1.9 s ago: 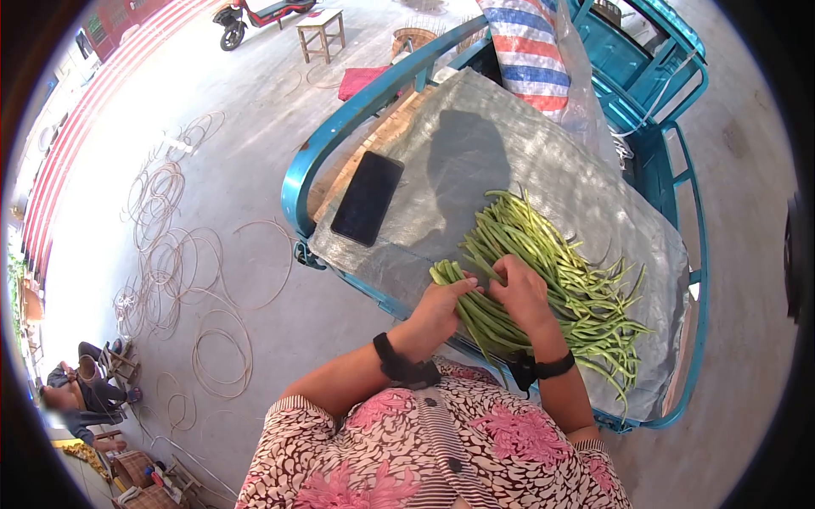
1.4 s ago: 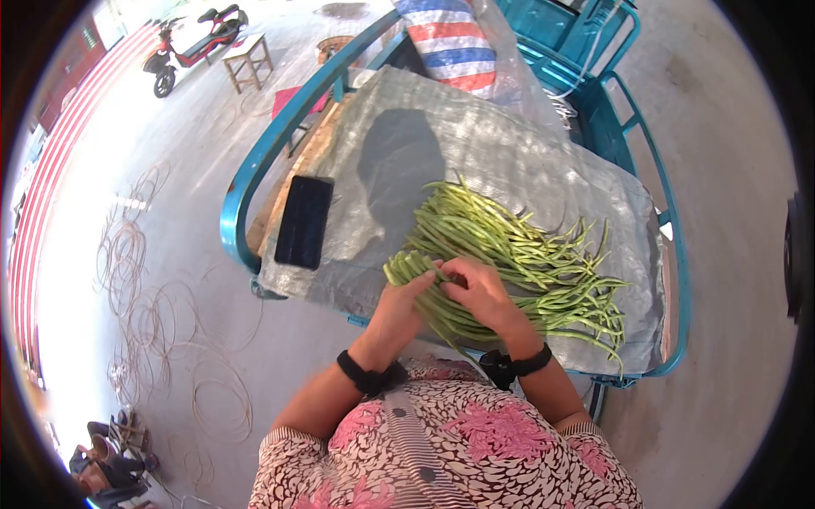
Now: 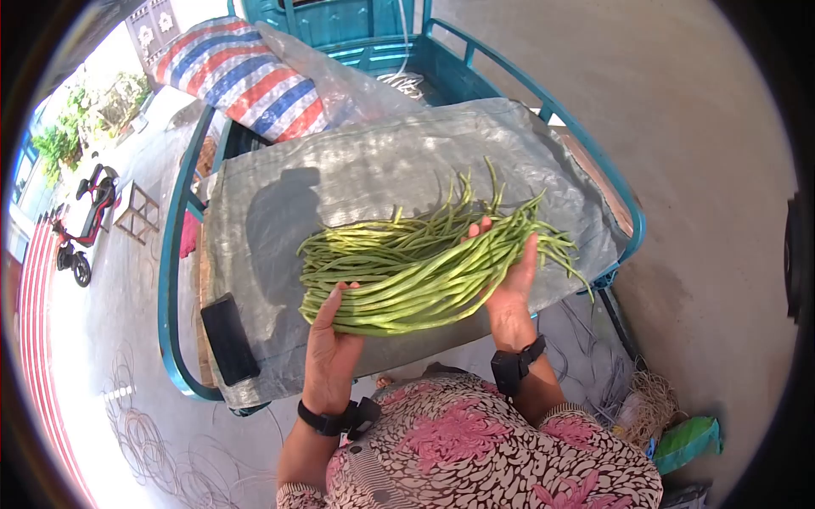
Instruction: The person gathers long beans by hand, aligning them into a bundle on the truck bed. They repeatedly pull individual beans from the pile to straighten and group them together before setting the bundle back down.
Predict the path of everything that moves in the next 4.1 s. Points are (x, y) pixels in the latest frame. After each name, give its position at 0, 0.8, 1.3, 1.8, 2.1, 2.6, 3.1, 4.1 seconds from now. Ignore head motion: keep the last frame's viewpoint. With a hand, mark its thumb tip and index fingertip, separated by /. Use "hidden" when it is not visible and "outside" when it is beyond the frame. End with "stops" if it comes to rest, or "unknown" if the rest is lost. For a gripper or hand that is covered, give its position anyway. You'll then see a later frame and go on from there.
bundle of long green beans: (427, 290) (402, 265) (408, 262) (400, 261) (387, 265) (416, 187) (467, 209) (417, 256)
left hand: (335, 292)/(338, 285) (322, 263)/(323, 257) (318, 255)/(318, 252) (317, 257)/(317, 253) (319, 251)/(311, 243) (470, 208)/(424, 157) (412, 212)/(344, 170) (323, 252)/(324, 250)
right hand: (535, 234)/(495, 223) (511, 214)/(499, 217) (540, 208)/(548, 217) (453, 204)/(455, 198) (474, 233)/(478, 217) (502, 237)/(438, 242) (621, 147)/(590, 134) (600, 192)/(611, 191)

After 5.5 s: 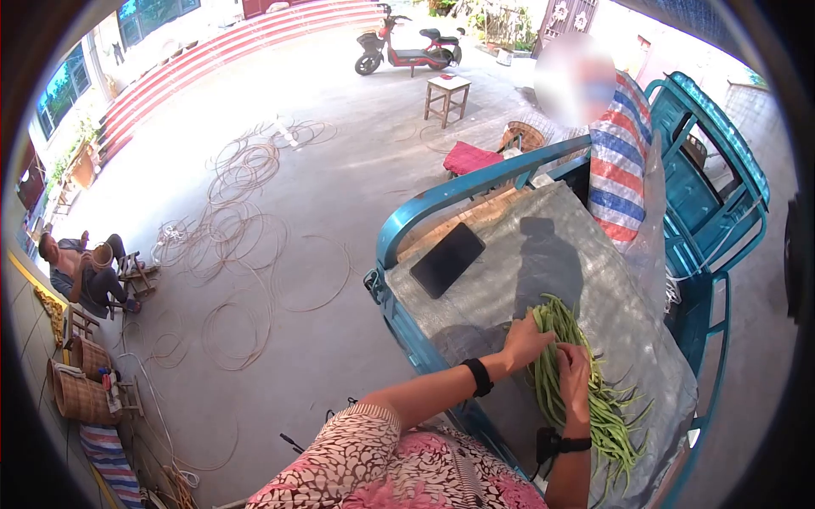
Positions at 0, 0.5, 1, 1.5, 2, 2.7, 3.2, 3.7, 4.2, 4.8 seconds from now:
bundle of long green beans: (551, 375) (555, 368) (557, 364) (569, 370) (538, 402) (518, 387) (519, 383) (545, 395) (543, 399) (520, 384)
left hand: (552, 333)/(542, 319) (549, 334)/(525, 309) (529, 319)/(524, 323) (528, 323)/(536, 332) (505, 316)/(511, 328) (508, 334)/(515, 336) (507, 331)/(519, 342) (495, 306)/(509, 314) (502, 312)/(512, 322) (506, 320)/(511, 327)
right hand: (562, 353)/(561, 348) (566, 343)/(565, 338) (554, 338)/(554, 334) (523, 376)/(534, 366) (558, 454)/(569, 443) (540, 375)/(550, 367) (517, 386)/(526, 378) (606, 438)/(610, 437) (658, 470)/(668, 461) (535, 389)/(546, 380)

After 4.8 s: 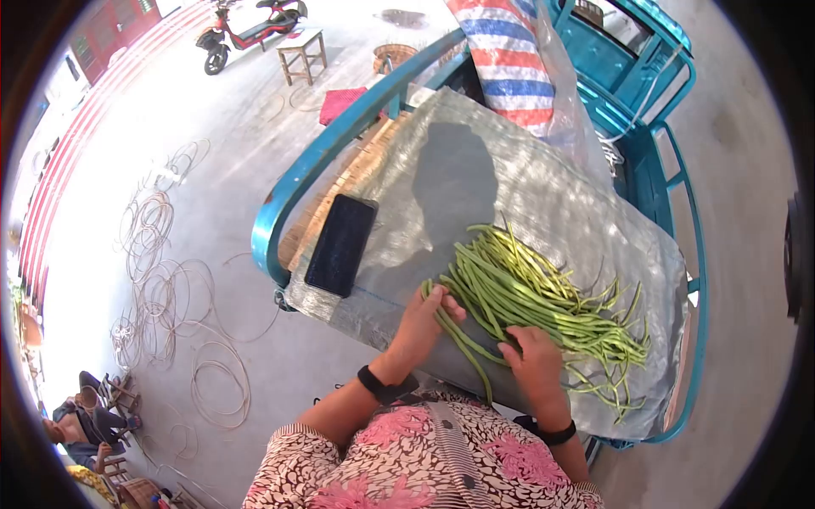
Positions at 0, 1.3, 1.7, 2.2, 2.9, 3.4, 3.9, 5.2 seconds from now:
bundle of long green beans: (484, 351) (480, 352) (481, 355) (492, 360) (495, 364) (487, 357) stops
left hand: (436, 287)/(446, 292) (442, 296)/(451, 301) (443, 298)/(454, 296) (443, 294)/(453, 294) (448, 295)/(455, 292) (447, 296)/(456, 289) (454, 300)/(460, 295) (457, 302)/(466, 289)
right hand: (503, 348)/(512, 333) (502, 347)/(505, 336) (500, 350)/(502, 339) (518, 336)/(524, 324) (520, 336)/(528, 329) (493, 345)/(499, 337) (506, 338)/(510, 330) (505, 335)/(507, 328)

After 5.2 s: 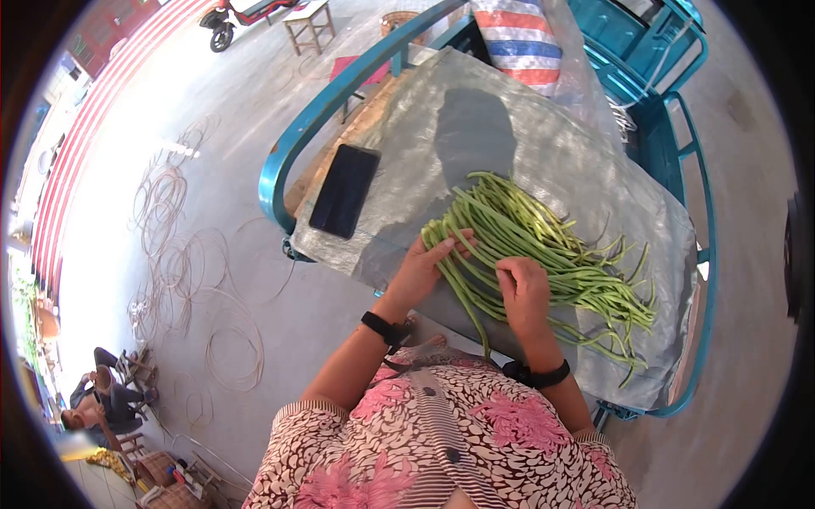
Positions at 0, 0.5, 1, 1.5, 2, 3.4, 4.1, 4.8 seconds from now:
bundle of long green beans: (486, 295) (501, 302) (504, 302) (507, 304) (496, 296) (511, 295) (510, 301) (494, 292)
left hand: (452, 240)/(462, 228) (446, 238)/(445, 239) (441, 235)/(442, 236) (438, 231)/(442, 232) (440, 233)/(443, 228) (440, 234)/(443, 231) (442, 233)/(443, 231) (443, 232)/(449, 227)
right hand: (501, 274)/(503, 266) (566, 283)/(565, 275) (606, 299)/(610, 277) (638, 326)/(644, 300) (548, 258)/(550, 246) (610, 292)/(609, 278) (617, 315)/(621, 302) (546, 278)/(552, 267)

